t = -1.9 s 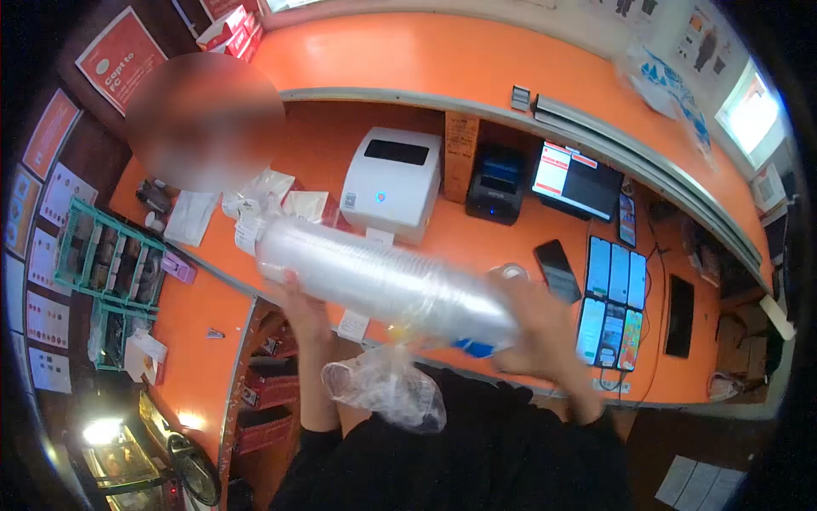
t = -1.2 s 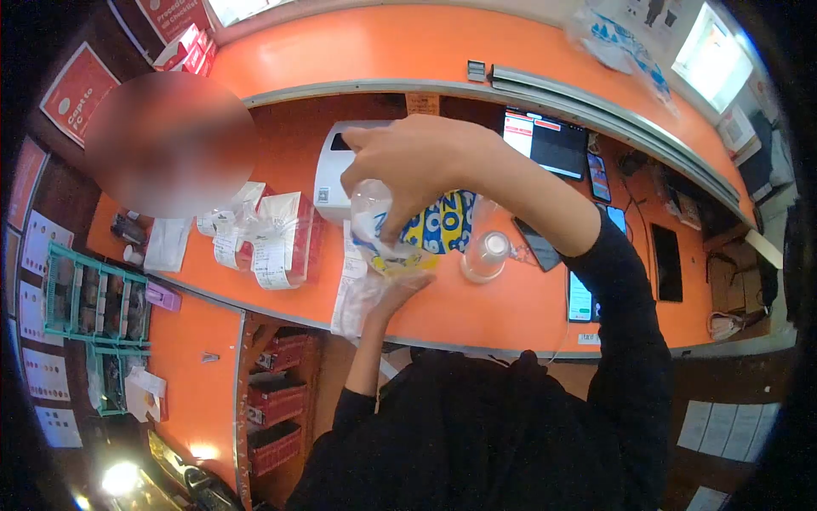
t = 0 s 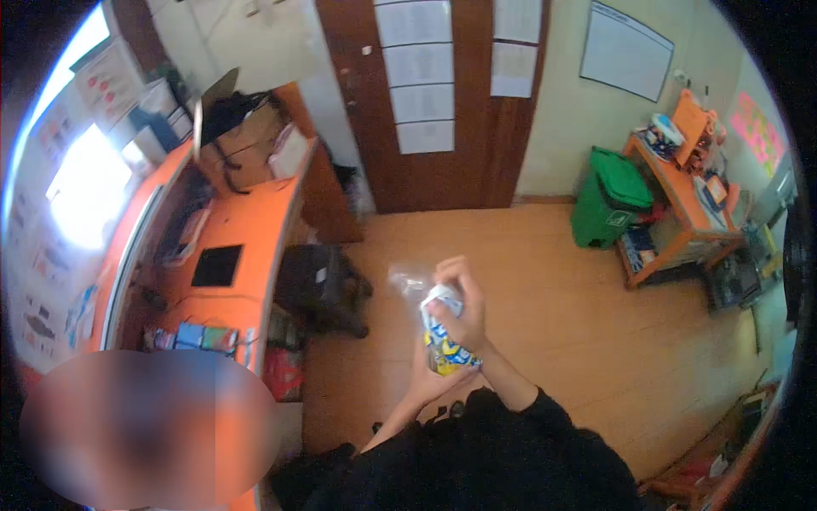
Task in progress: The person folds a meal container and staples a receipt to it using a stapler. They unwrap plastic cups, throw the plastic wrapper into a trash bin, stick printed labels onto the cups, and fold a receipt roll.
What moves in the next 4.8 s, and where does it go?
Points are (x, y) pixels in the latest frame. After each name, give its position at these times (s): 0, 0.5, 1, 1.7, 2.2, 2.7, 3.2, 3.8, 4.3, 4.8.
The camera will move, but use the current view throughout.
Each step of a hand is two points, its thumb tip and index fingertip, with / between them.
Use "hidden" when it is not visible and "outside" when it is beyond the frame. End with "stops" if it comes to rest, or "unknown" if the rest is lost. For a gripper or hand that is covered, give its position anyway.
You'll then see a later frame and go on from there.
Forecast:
blue and yellow printed plastic wrapper: (444, 332) (571, 244) (645, 239) hidden hidden hidden hidden hidden hidden hidden
green trash bin lid: (622, 178) (622, 178) (622, 178) (642, 148) (629, 151) (621, 151) hidden hidden hidden hidden
left hand: (462, 367)/(430, 331) (556, 239)/(553, 241) (605, 190)/(605, 202) (622, 136)/(628, 146) (622, 158)/(622, 164) (624, 158)/(624, 161) (549, 279)/(537, 273) outside outside outside
right hand: (422, 308)/(429, 290) (578, 242)/(577, 232) (643, 239)/(645, 238) (609, 202)/(611, 199) (613, 202)/(615, 200) (578, 199)/(570, 199) (533, 308)/(530, 314) (316, 509)/(313, 507) outside outside

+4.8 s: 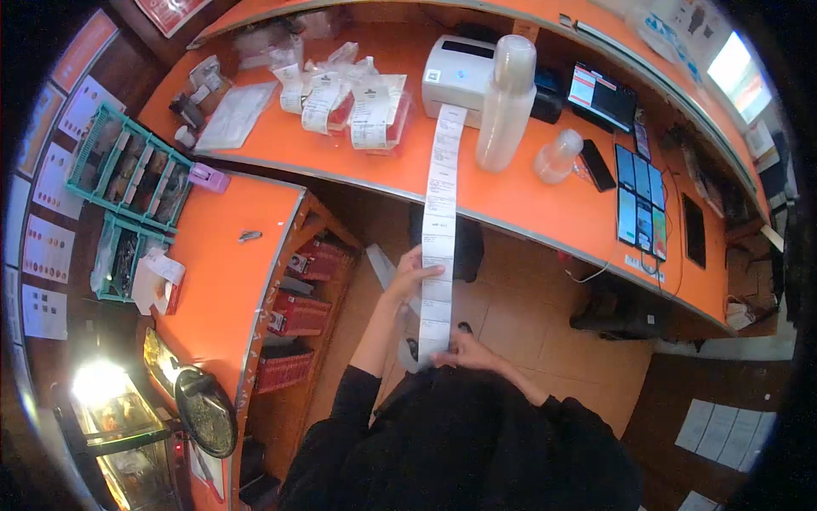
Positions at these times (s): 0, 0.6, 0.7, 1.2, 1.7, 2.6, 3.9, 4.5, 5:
long strip of printed labels: (439, 236) (451, 220) (454, 222) (451, 232) (450, 236) (450, 237) (439, 223) (421, 217) (429, 192)
white printed label: hidden (452, 209) (455, 210) (524, 212) (520, 202) (555, 202) (497, 159) (594, 215) (704, 199)
white printed label: hidden hidden hidden hidden (450, 264) (466, 217) (464, 198) (539, 215) (678, 177)
white printed label: hidden hidden hidden hidden hidden hidden (441, 249) (503, 288) (651, 209)
left hand: (442, 270)/(442, 248) (466, 255)/(462, 226) (468, 257)/(464, 226) (468, 287)/(469, 254) (468, 275)/(465, 249) (459, 285)/(465, 252) (459, 269)/(453, 241) (438, 285)/(406, 264) (575, 148)/(554, 133)
right hand: (435, 350)/(436, 322) (464, 223)/(467, 208) (469, 224)/(472, 212) (478, 286)/(527, 236) (470, 262)/(514, 217) (471, 280)/(534, 237) (467, 234)/(491, 179) (524, 282)/(600, 235) (660, 208)/(701, 204)

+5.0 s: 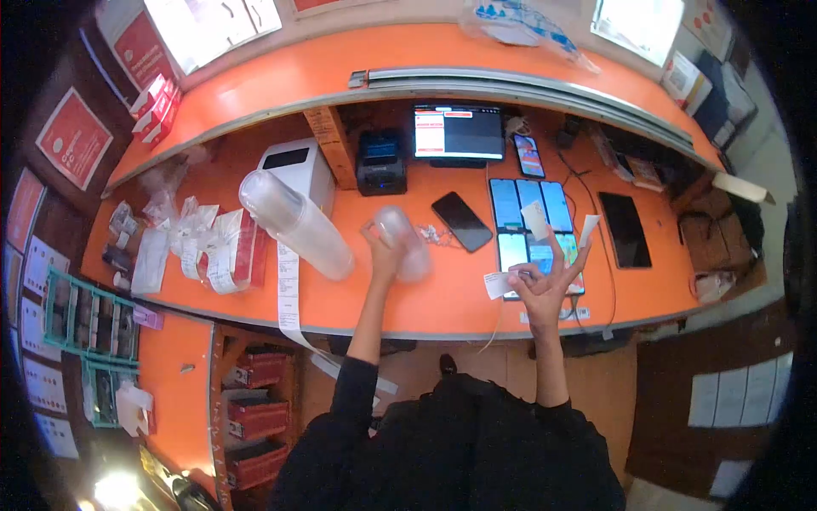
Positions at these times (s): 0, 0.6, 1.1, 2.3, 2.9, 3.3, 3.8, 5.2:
short stack of clear plastic cups: (402, 243) (402, 318) (417, 346) (405, 358) (361, 374) (357, 385) (352, 388) (340, 377)
clear plastic cup: hidden hidden (454, 323) (416, 234) (383, 263) stops
clear plastic cup: hidden hidden hidden hidden (386, 341) (380, 351) (371, 357) (379, 262)
white printed label: (588, 230) (502, 150) (388, 265) (423, 172) (328, 260) (314, 306) (313, 303) (339, 367)
white printed label: (536, 220) (446, 179) (379, 314) (396, 192) (379, 335) (364, 354) (363, 359) hidden
white printed label: (498, 284) (468, 264) (462, 320) (402, 243) hidden hidden hidden hidden
left hand: (405, 230)/(386, 217) (374, 300)/(410, 298) (395, 302)/(443, 312) (373, 352)/(415, 334) (329, 348)/(375, 351) (332, 349)/(383, 359) (326, 360)/(375, 370) (316, 346)/(357, 349)
right hand: (511, 277)/(587, 237) (468, 248)/(508, 165) (460, 332)/(400, 266) (404, 241)/(426, 176) (382, 331)/(336, 266) (366, 374)/(315, 324) (357, 358)/(335, 311) (340, 387)/(325, 371)

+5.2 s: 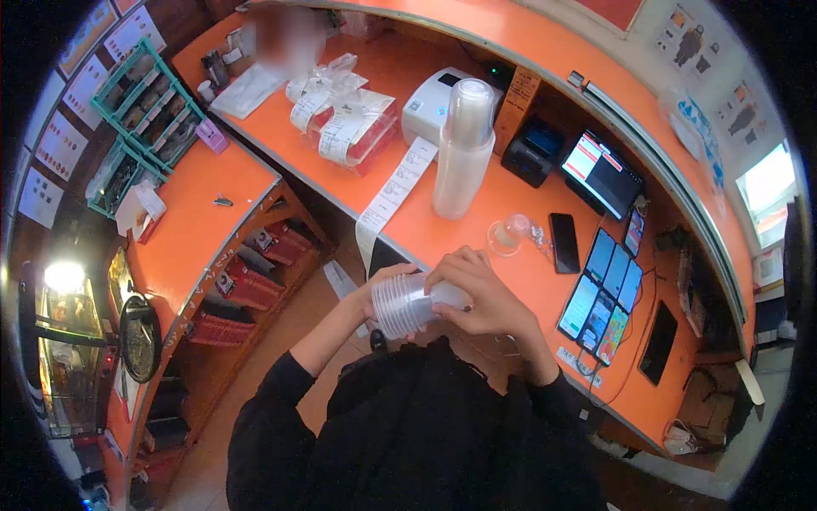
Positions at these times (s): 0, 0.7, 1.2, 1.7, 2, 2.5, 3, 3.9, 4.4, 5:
long strip of printed labels: (371, 221) (371, 221) (371, 221) (371, 221) (371, 221) (381, 209) (379, 244) (370, 251) (356, 252) (353, 288)
short stack of clear plastic cups: (411, 303) (409, 314) (438, 326) (433, 296) (468, 243) (478, 242) stops
clear plastic cup: (444, 295) (443, 297) (452, 310) (530, 224) (510, 235) (528, 226) stops
white printed label: (449, 296) (449, 290) (465, 310) (540, 227) hidden hidden hidden hidden hidden hidden
left hand: (410, 261)/(441, 288) (408, 275)/(434, 299) (432, 310)/(442, 318) (430, 292)/(438, 293) (471, 264)/(458, 228) (406, 230)/(371, 198) (365, 256)/(375, 242) (374, 251)/(389, 254) (354, 250)/(373, 261) (345, 292)/(367, 303)
right hand: (436, 314)/(433, 291) (426, 293)/(446, 237) (464, 273)/(466, 278) (536, 213)/(550, 206) (505, 220)/(519, 210) (523, 221)/(525, 212) (361, 289)/(375, 273) (382, 274)/(394, 249) (363, 278)/(361, 260) (354, 325)/(350, 313)

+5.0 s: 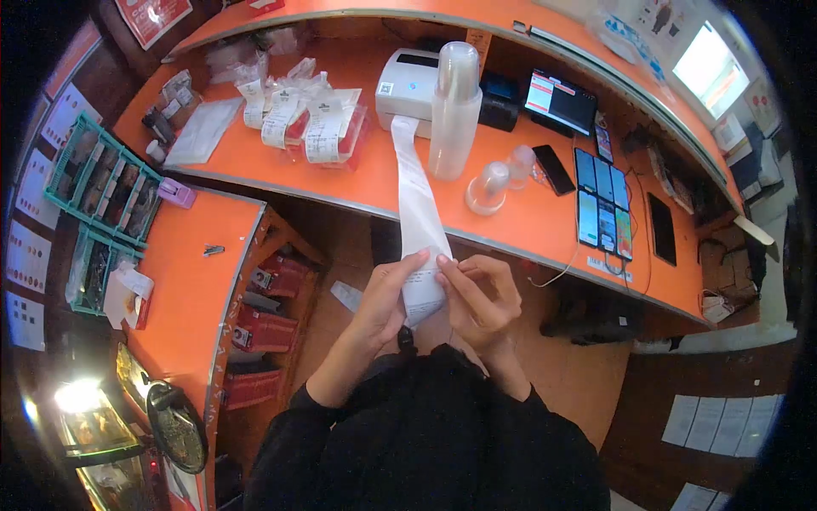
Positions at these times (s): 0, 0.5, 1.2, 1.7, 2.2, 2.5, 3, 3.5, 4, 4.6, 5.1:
long strip of printed labels: (423, 249) (438, 279) (436, 304) (426, 300) (404, 310) (397, 313) (373, 327) (370, 321) (370, 335) (349, 360) (349, 356)
white printed label: hidden (439, 303) (518, 261) (466, 241) (465, 287) (498, 369) (470, 358) (429, 347) (415, 371) (398, 455) (357, 455)
white printed label: hidden hidden hidden hidden (400, 338) (392, 421) (348, 335) (354, 337) (351, 379) (299, 396) (285, 397)
white printed label: hidden hidden hidden hidden hidden hidden hidden hidden (356, 384) (280, 428) (288, 434)
left hand: (421, 252)/(440, 259) (419, 275)/(449, 275) (451, 329)/(450, 308) (446, 319)/(443, 291) (421, 342)/(419, 305) (410, 375)/(413, 346) (393, 370)/(394, 337) (388, 365)/(389, 333) (387, 388)/(388, 353) (358, 406)/(358, 372) (357, 410)/(356, 376)
right hand: (447, 277)/(447, 260) (460, 308)/(464, 294) (468, 321)/(502, 279) (459, 320)/(484, 284) (430, 331)/(447, 317) (413, 409)/(435, 398) (392, 372)/(416, 386) (386, 371)/(407, 362) (390, 383)/(383, 436) (345, 424)/outside (349, 423)/(299, 501)

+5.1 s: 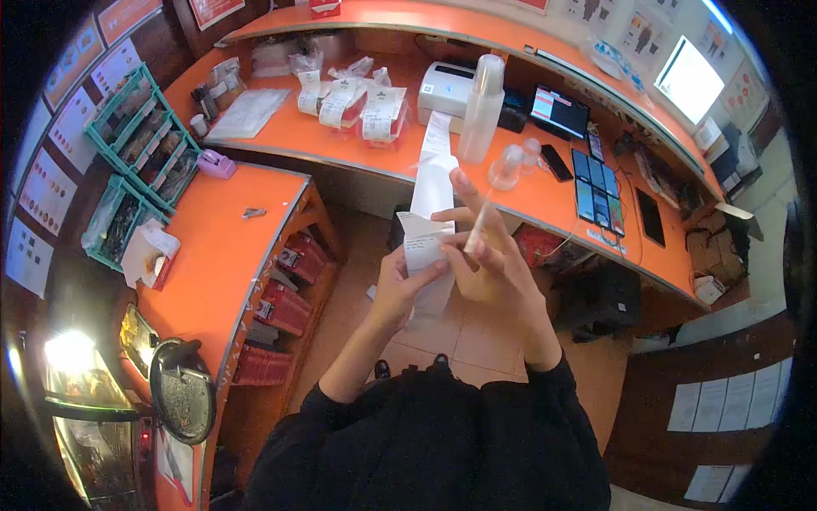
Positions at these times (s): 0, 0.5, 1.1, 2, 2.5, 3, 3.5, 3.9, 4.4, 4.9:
long strip of printed labels: (428, 236) (409, 237) (425, 177) stops
short stack of clear plastic cups: (506, 167) (506, 167) (509, 167) (537, 221) (520, 232) (470, 204) (533, 210) (538, 205) (542, 186) (537, 206)
clear plastic cup: hidden hidden hidden hidden hidden hidden (545, 196) (547, 190) (551, 165) (558, 162)
white printed label: (477, 230) (686, 222) (644, 140) (616, 128) (585, 109) (549, 73) (537, 135) (558, 107) (563, 121) (584, 113)
white printed label: (437, 172) (651, 157) (631, 128) (595, 123) (565, 114) (537, 81) (530, 138) (553, 120) (547, 116) (573, 113)
white printed label: (419, 225) (572, 170) (599, 135) (583, 158) (560, 150) (539, 127) (560, 169) (550, 161) (541, 153) (550, 126)
white printed label: (426, 250) (515, 223) (588, 167) (589, 176) (571, 163) (567, 151) (587, 176) (562, 175) hidden hidden
left hand: (442, 265)/(439, 240) (390, 295)/(382, 276) (518, 186)/(492, 157) (551, 234)/(531, 212) (533, 239)/(516, 238) (473, 205)/(459, 205) (524, 189)/(520, 193) (531, 182)/(530, 190) (548, 182)/(528, 177) (538, 206)/(523, 199)
right hand: (447, 254)/(452, 235) (538, 225)/(640, 200) (599, 168)/(638, 143) (594, 165)/(615, 133) (575, 152)/(584, 114) (557, 139)/(554, 86) (567, 168)/(559, 129) (572, 179)/(575, 116) (545, 158)/(559, 117) (559, 137)/(585, 119)

